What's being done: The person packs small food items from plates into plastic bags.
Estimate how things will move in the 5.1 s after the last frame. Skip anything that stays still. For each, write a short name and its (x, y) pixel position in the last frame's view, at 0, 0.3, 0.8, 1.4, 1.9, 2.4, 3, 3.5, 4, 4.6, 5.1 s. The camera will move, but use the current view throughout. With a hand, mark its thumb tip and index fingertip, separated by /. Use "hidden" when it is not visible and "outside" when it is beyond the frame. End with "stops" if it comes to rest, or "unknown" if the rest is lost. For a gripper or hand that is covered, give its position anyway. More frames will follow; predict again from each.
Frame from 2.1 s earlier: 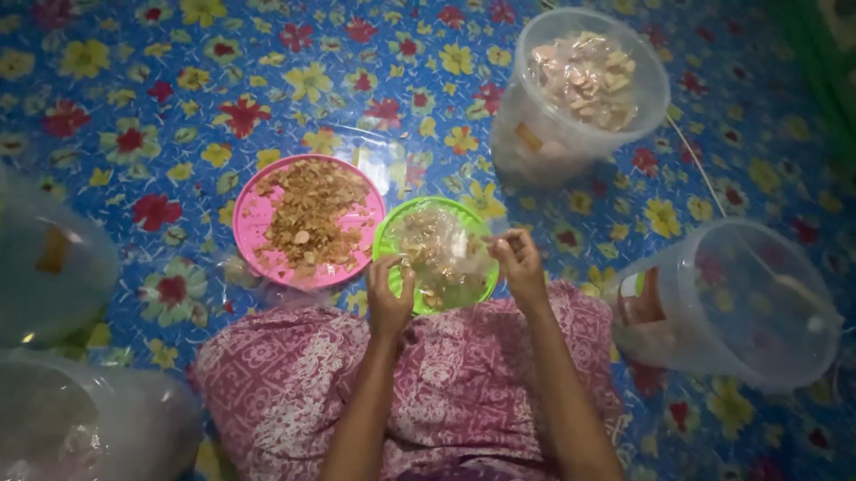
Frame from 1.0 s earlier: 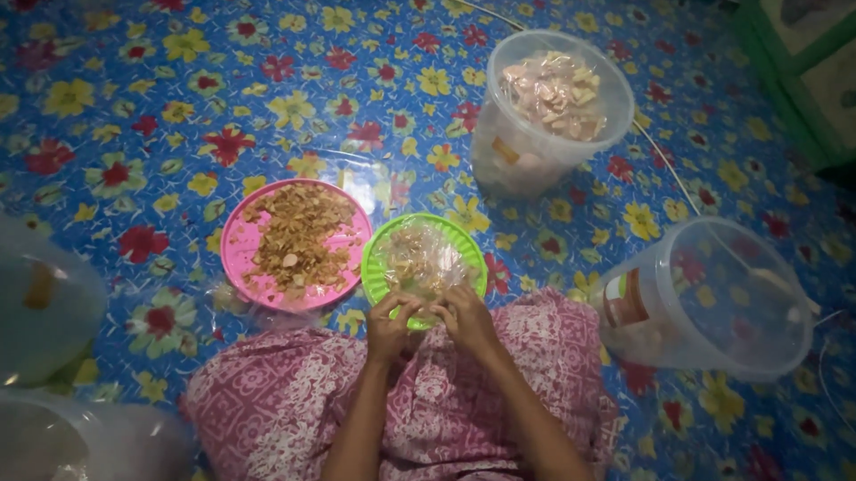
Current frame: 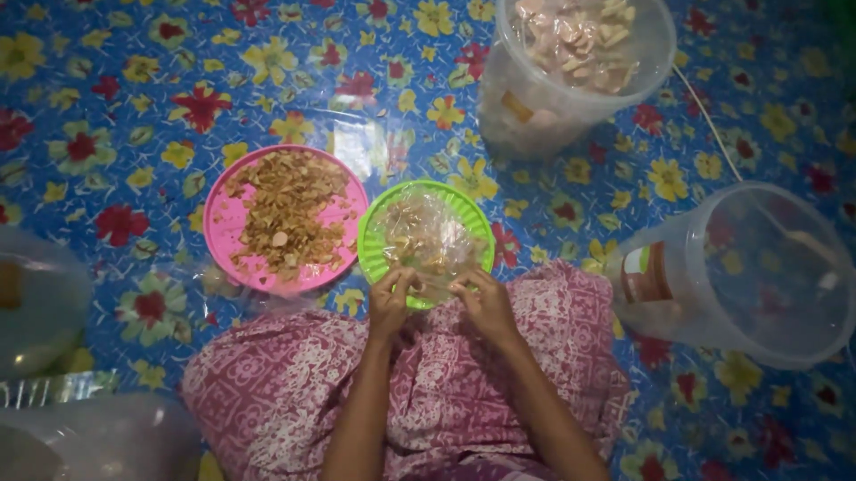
small clear snack bag: (435, 275) (454, 273) (568, 265) (781, 277) hidden hidden hidden hidden hidden hidden hidden
small clear snack bag: hidden hidden hidden hidden hidden (450, 264) (425, 258) (420, 258) (430, 274) (436, 309) (432, 293)
left hand: (413, 271)/(420, 285) (389, 262)/(405, 262) (379, 266)/(395, 261) (385, 274)/(396, 267) (373, 269)/(388, 264) (359, 262)/(376, 256) (362, 255)/(378, 250) (400, 257)/(395, 251) (412, 272)/(403, 254) (439, 306)/(438, 291) (433, 300)/(430, 303)
right hand: (451, 289)/(454, 289) (481, 280)/(479, 280) (609, 275)/(604, 275) (814, 289)/(819, 275) (707, 256)/(709, 247) (477, 265)/(474, 256) (441, 263)/(456, 236) (440, 260)/(443, 256) (451, 272)/(454, 266) (441, 305)/(444, 294) (440, 305)/(448, 301)

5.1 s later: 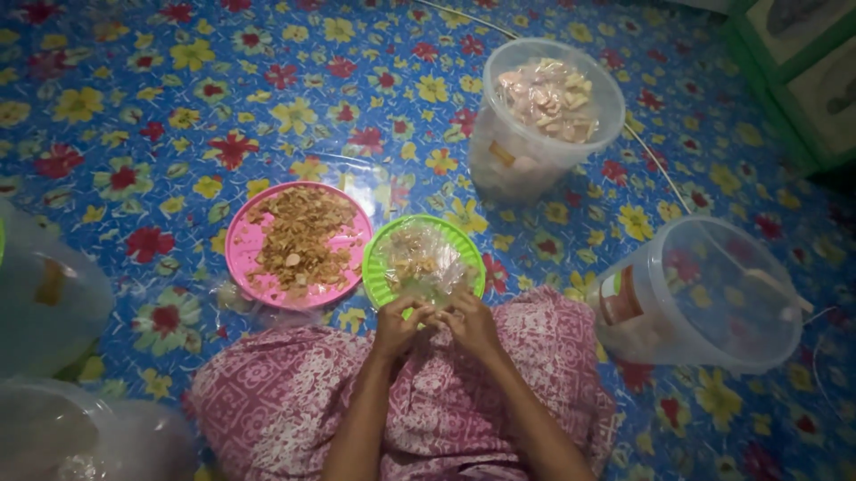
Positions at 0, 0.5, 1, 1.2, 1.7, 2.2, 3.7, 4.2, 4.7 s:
small clear snack bag: (431, 303) (434, 306) (464, 287) (570, 260) (703, 294) hidden hidden hidden hidden
left hand: (432, 309)/(429, 311) (425, 302)/(422, 309) (415, 284)/(422, 287) (414, 282)/(421, 282) (411, 282)/(419, 282) (396, 284)/(402, 284) (375, 276)/(384, 273) (406, 272)/(406, 270) (424, 285)/(420, 274)
right hand: (437, 317)/(445, 314) (443, 310)/(455, 310) (481, 291)/(485, 292) (594, 254)/(594, 257) (733, 283)/(738, 278) (704, 269)/(706, 262) (453, 268)/(448, 255) (451, 268)/(457, 265) (451, 279)/(449, 274)

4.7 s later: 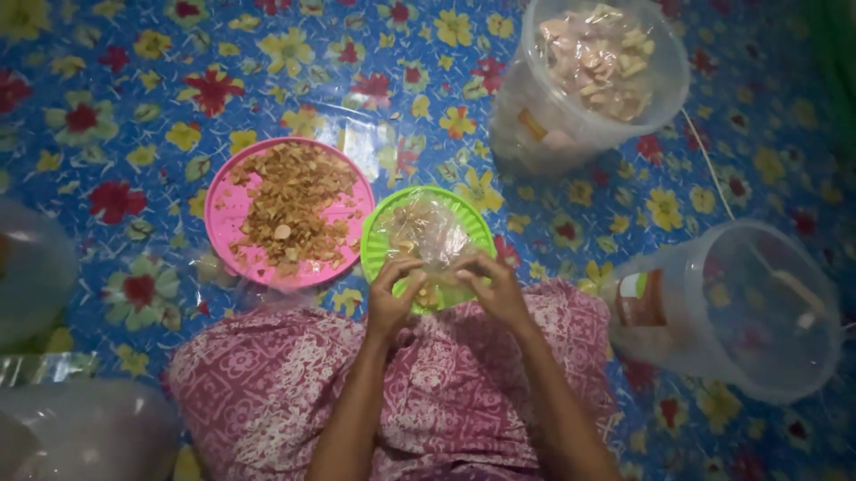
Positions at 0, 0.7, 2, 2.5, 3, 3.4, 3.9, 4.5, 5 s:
small clear snack bag: (441, 278) (437, 294) (468, 360) (574, 332) (782, 285) hidden hidden hidden hidden
small clear snack bag: hidden hidden hidden hidden hidden hidden (434, 227) (426, 240) (455, 247)
left hand: (426, 278)/(422, 265) (437, 298)/(437, 295) (455, 364)/(446, 384) (464, 336)/(472, 314) (450, 317)/(459, 304) (422, 295)/(430, 290) (433, 242)/(434, 215) (415, 235)/(413, 233) (439, 231)/(432, 231)
right hand: (457, 275)/(456, 269) (439, 301)/(441, 296) (481, 357)/(486, 351) (609, 336)/(602, 340) (804, 299)/(808, 297) (743, 305)/(744, 301) (615, 287)/(620, 284) (575, 293)/(573, 286) (523, 290)/(533, 264)

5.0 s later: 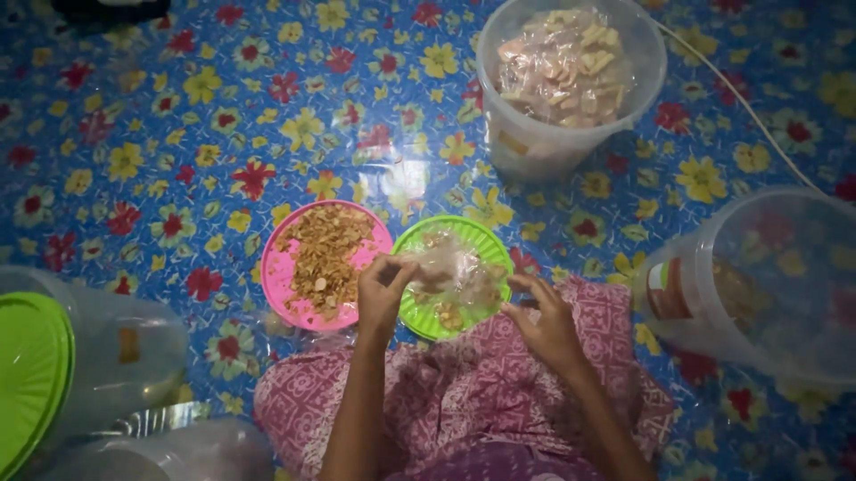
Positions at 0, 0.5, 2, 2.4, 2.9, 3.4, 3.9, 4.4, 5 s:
small clear snack bag: (435, 275) (449, 302) (478, 287) (473, 292) (457, 295) (456, 313) (474, 320) (521, 312) hidden
left hand: (418, 264)/(412, 265) (429, 287)/(427, 282) (443, 296)/(436, 277) (463, 294)/(464, 289) (458, 298)/(458, 294) (454, 317)/(455, 329) (462, 329)/(464, 338) (449, 319)/(455, 300) (388, 313)/(392, 305)
right hand: (501, 304)/(508, 277) (472, 291)/(469, 283) (518, 275)/(512, 274) (490, 291)/(484, 287) (465, 300)/(469, 297) (465, 319)/(472, 319) (486, 336)/(493, 335) (564, 318)/(561, 318) (790, 292)/(803, 286)

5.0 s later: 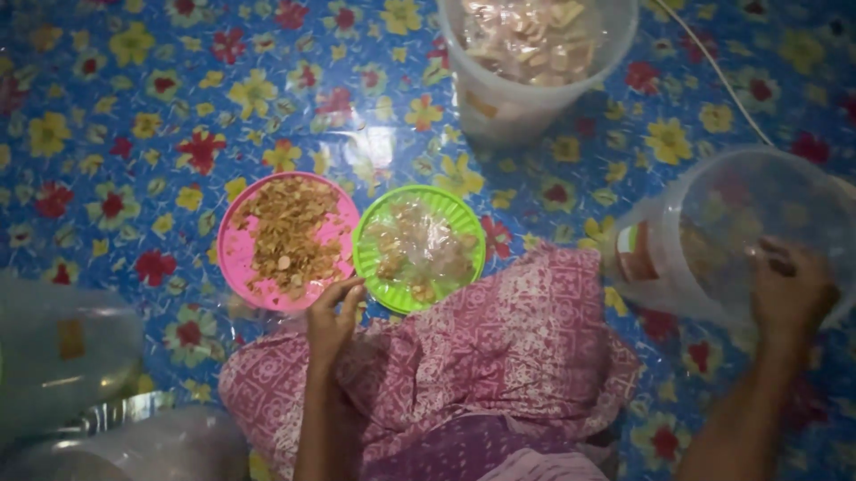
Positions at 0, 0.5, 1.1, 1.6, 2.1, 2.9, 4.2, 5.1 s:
small clear snack bag: hidden hidden (410, 255) (436, 271) (439, 297) (444, 311) hidden hidden
left hand: (358, 288)/(362, 280) (365, 252)/(359, 237) (408, 265)/(401, 246) (423, 284)/(417, 278) (450, 309)/(447, 304) (438, 314)/(433, 321) (362, 276)/(366, 265) (370, 244)/(364, 225)
right hand: (753, 249)/(765, 243) (696, 244)/(699, 240) (565, 243)/(566, 241) (469, 295)/(468, 276) (453, 306)/(455, 301) (458, 315)/(467, 314) (703, 254)/(722, 238) (626, 239)/(629, 231)

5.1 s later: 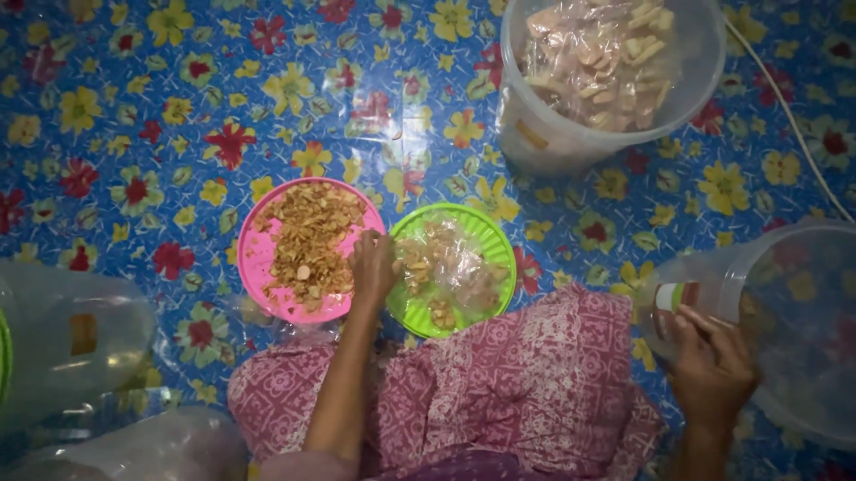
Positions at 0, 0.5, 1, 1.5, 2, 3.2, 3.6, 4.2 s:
small clear snack bag: (409, 265) (412, 267) (424, 292) (478, 361) (477, 367) (632, 317) hidden hidden
left hand: (395, 265)/(391, 244) (393, 261)/(392, 259) (409, 291)/(405, 288) (475, 370)/(476, 369) (472, 374)/(471, 375) (387, 308)/(391, 294) (388, 311)/(382, 295) (382, 307)/(379, 307)
right hand: (682, 315)/(686, 309) (658, 335)/(654, 330) (594, 354)/(592, 341) (489, 375)/(488, 364) (489, 374)/(487, 359) (684, 331)/(684, 329) unknown

